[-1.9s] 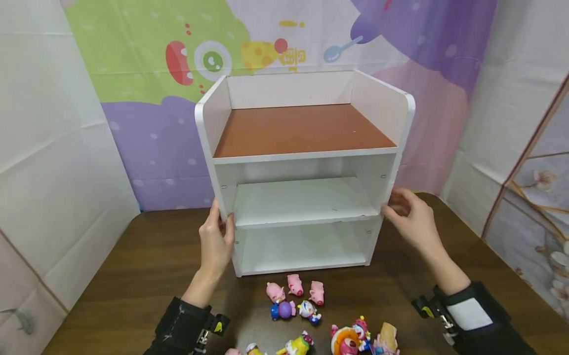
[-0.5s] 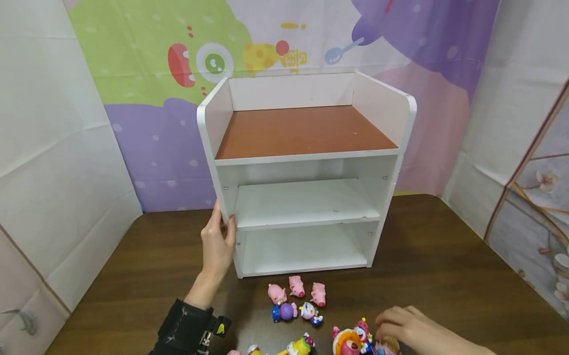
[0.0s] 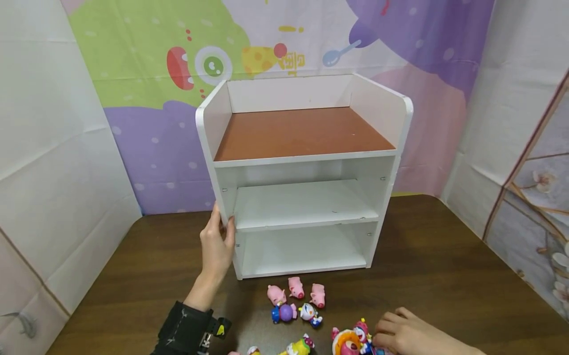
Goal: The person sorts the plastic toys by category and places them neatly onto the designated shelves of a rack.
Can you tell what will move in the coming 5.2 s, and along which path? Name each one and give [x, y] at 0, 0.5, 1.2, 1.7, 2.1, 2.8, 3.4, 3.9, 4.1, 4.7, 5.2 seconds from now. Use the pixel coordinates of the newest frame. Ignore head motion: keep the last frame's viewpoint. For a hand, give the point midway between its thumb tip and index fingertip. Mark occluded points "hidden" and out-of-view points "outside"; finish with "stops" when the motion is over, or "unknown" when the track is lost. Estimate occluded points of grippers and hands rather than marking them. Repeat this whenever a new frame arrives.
blue Stitch ice cream cone figure: [380, 351] [388, 349] [366, 291] [368, 286] [369, 289] [370, 292] [370, 294] [368, 293] [367, 287] [371, 260] [379, 221]
right hand: [368, 346] [375, 341] [359, 287] [362, 282] [363, 286] [364, 279] [360, 286] [359, 282] [359, 275] [364, 249] [371, 211]

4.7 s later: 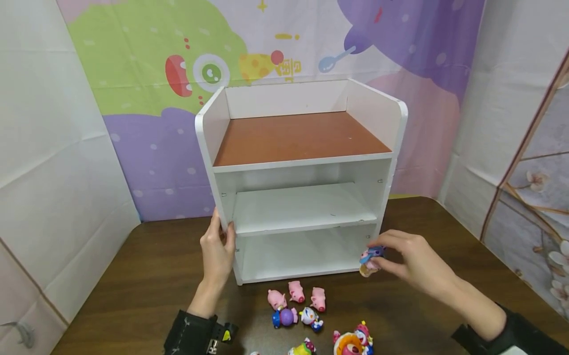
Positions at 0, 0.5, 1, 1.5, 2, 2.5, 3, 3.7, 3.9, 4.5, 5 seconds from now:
blue Stitch ice cream cone figure: [370, 261] [377, 223] [379, 172] [381, 128] [380, 124] [378, 128] [376, 129] [375, 128] [375, 125] [370, 124] [369, 124]
right hand: [363, 251] [368, 213] [369, 162] [371, 118] [370, 115] [367, 117] [365, 118] [364, 116] [365, 113] [360, 114] [358, 112]

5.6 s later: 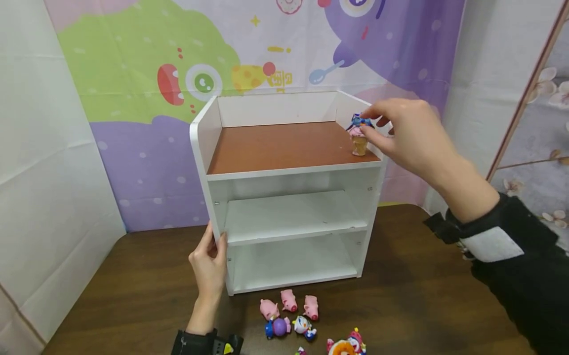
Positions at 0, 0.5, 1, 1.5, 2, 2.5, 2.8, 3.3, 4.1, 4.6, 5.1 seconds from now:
pink bear figure with orange donut ring: [342, 349] [342, 349] [342, 349] [342, 349] [331, 354] [333, 353] [335, 353] [339, 321] [340, 318] [340, 308] [341, 311]
right hand: [356, 128] [333, 218] [324, 309] outside [322, 354] unknown

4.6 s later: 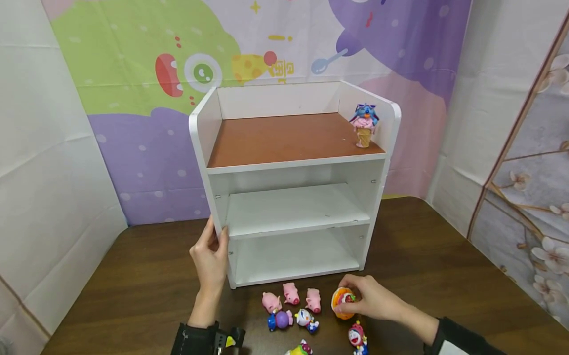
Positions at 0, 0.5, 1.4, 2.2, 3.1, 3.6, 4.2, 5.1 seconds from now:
pink bear figure with orange donut ring: [343, 303] [344, 305] [344, 305] [344, 306] [346, 285] [350, 254] [348, 195] [335, 130]
right hand: [332, 296] [332, 294] [334, 293] [334, 293] [334, 269] [339, 237] [338, 178] [326, 115]

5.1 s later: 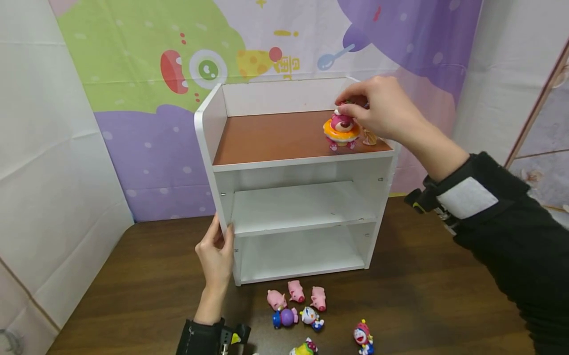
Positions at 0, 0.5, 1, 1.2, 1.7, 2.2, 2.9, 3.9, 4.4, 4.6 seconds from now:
right hand: [332, 112] [325, 112] [325, 111] [324, 112] [325, 111] [326, 111] [342, 94] [335, 231] [306, 300] [300, 322]

